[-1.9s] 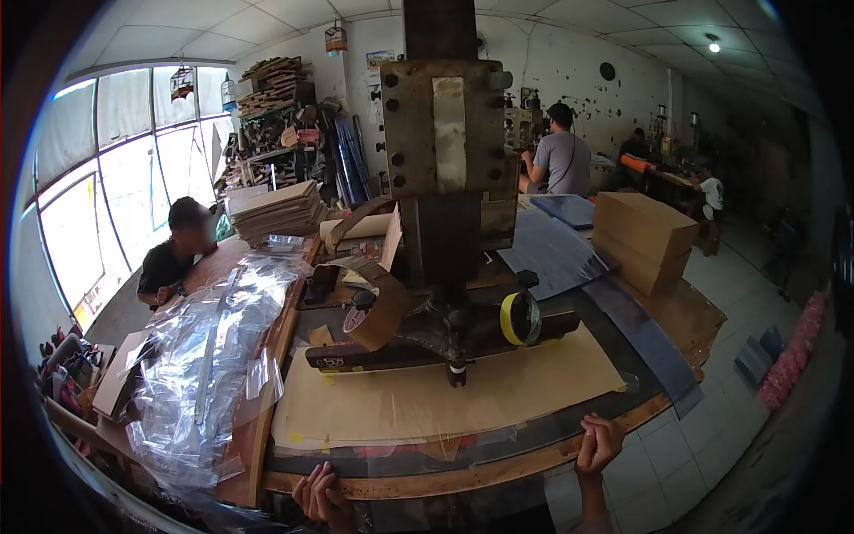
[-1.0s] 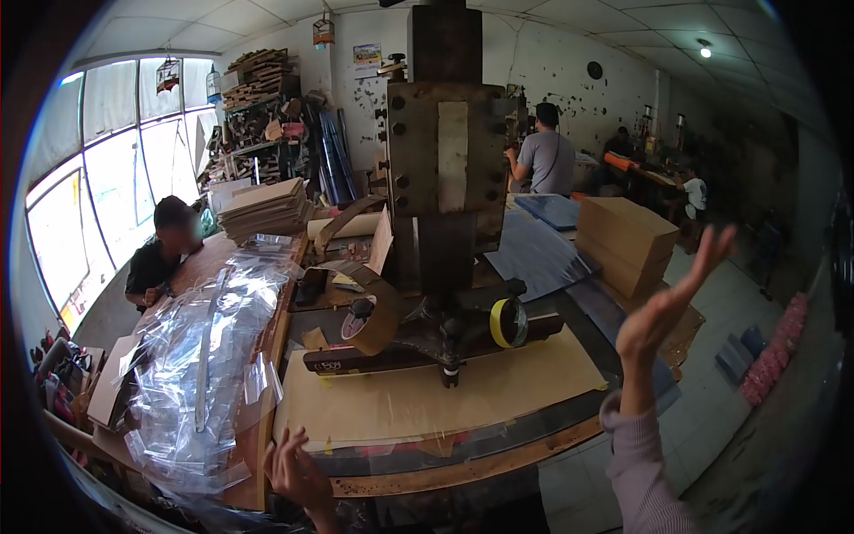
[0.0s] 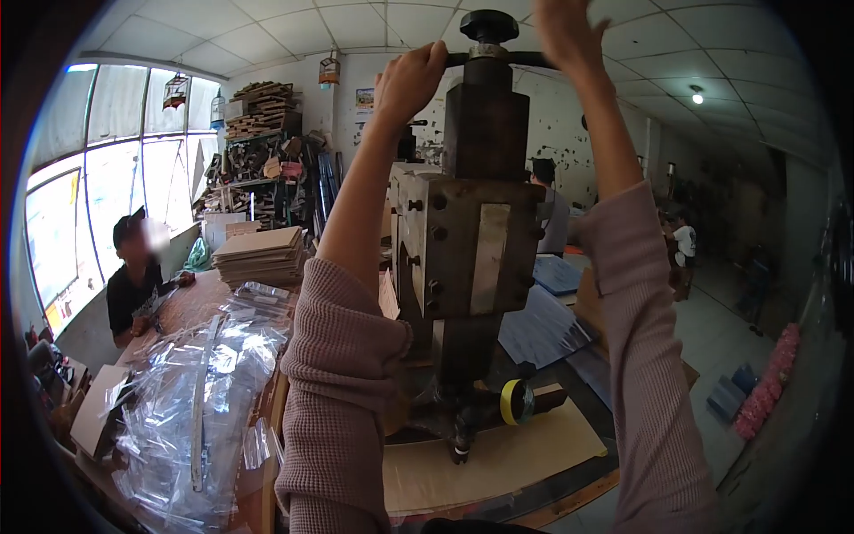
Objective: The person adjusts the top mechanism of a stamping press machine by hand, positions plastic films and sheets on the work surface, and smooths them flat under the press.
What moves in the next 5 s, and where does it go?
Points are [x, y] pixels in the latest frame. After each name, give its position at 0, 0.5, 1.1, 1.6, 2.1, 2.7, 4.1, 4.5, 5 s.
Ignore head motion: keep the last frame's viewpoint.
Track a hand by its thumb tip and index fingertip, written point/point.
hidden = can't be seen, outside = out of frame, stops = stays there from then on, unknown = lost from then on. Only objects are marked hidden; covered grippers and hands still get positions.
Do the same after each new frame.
left hand: [439, 45]/[441, 62] [440, 48]/[440, 62] [446, 28]/[428, 48] [515, 19]/[480, 32] [517, 26]/[481, 36] [513, 27]/[469, 33] [440, 48]/[446, 9] [477, 44]/[462, 44] [504, 50]/[471, 69]
right hand: outside outside [523, 31]/[527, 30] [513, 41]/[520, 83] [501, 55]/[524, 84] [511, 47]/[548, 83] [507, 50]/[538, 69] [492, 5]/[521, 28] [446, 11]/[462, 20]

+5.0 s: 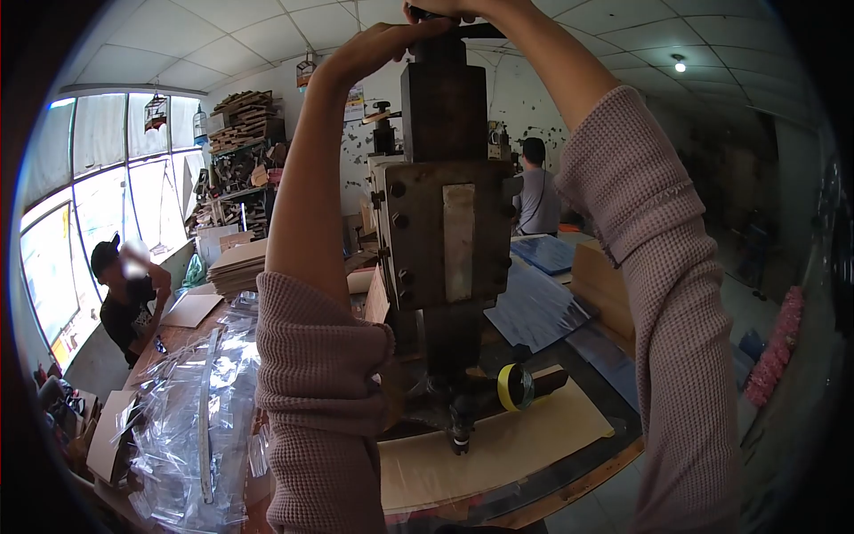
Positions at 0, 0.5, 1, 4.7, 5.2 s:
left hand: [453, 26]/[428, 52] [452, 28]/[421, 54] [444, 29]/[401, 43] [434, 39]/[404, 29] [421, 37]/[407, 30]
right hand: outside/[417, 6] outside/[491, 9] outside outside/[402, 14] outside/[416, 13]

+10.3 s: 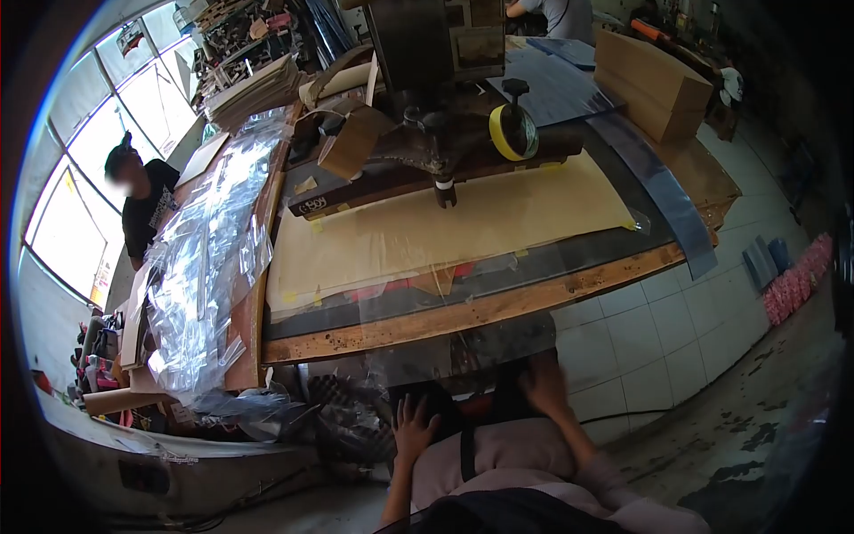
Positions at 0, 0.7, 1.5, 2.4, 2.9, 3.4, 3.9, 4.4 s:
clear plastic sheet: [451, 296] [451, 296] [451, 296] [449, 288] [435, 295] [434, 295] [430, 295] [444, 287]
left hand: [421, 409]/[402, 396] [446, 425]/[436, 424] [351, 395]/[355, 390] [339, 293]/[342, 301] [321, 295]/[330, 307] [323, 296]/[329, 308] [324, 295]/[328, 308] [364, 301]/[356, 302]
right hand: [532, 363]/[545, 343] [479, 425]/[479, 413] [467, 418]/[466, 413] [470, 410]/[469, 405] [473, 414]/[470, 409] [492, 433]/[495, 430] [480, 431]/[482, 426] [592, 329]/[588, 333]

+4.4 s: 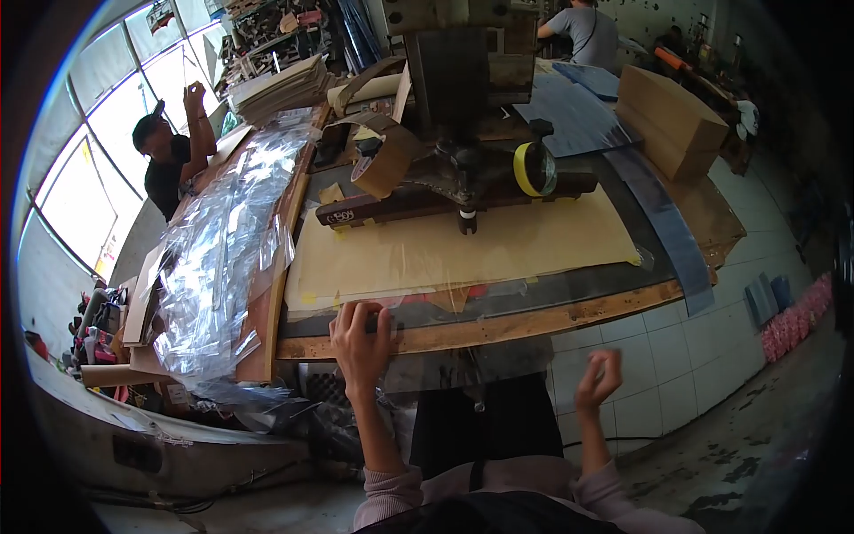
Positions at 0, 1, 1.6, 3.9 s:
left hand: [383, 312]/[376, 312] [411, 337]/[410, 319] stops
right hand: [589, 355]/[585, 358] [520, 333]/[527, 302] [518, 331]/[526, 302] unknown

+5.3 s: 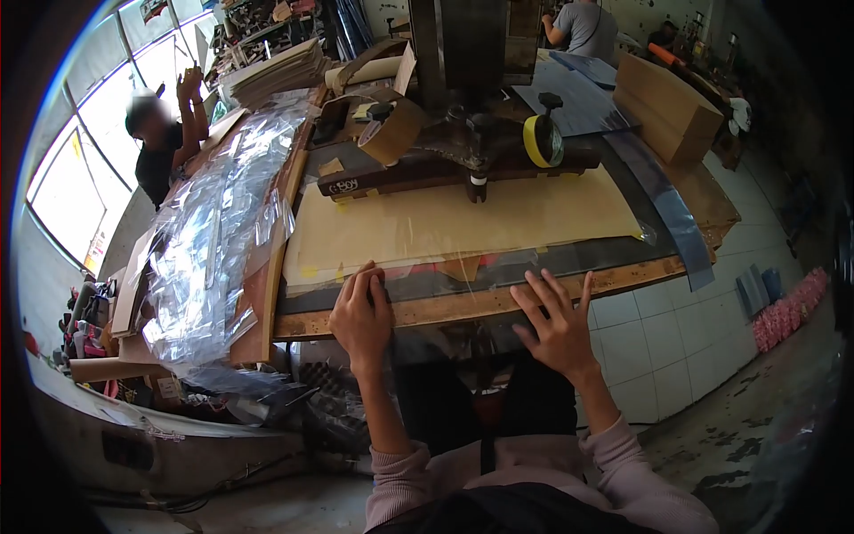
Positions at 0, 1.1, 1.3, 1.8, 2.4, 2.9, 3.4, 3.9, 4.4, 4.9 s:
clear plastic sheet: [470, 278] [458, 270] [472, 272] [485, 264] [478, 265] [478, 265] [478, 260] stops
left hand: [372, 277]/[376, 273] [372, 276]/[375, 270] [374, 275]/[377, 269] [387, 237]/[382, 206] [401, 237]/[392, 207] [400, 236]/[393, 205] [400, 235]/[390, 204] [402, 235]/[392, 204] [393, 225]/[390, 201] [384, 215]/[387, 195]
right hand: [513, 329]/[516, 290] [542, 297]/[536, 267] [546, 333]/[537, 284] [557, 216]/[559, 193] [551, 218]/[550, 188] stops

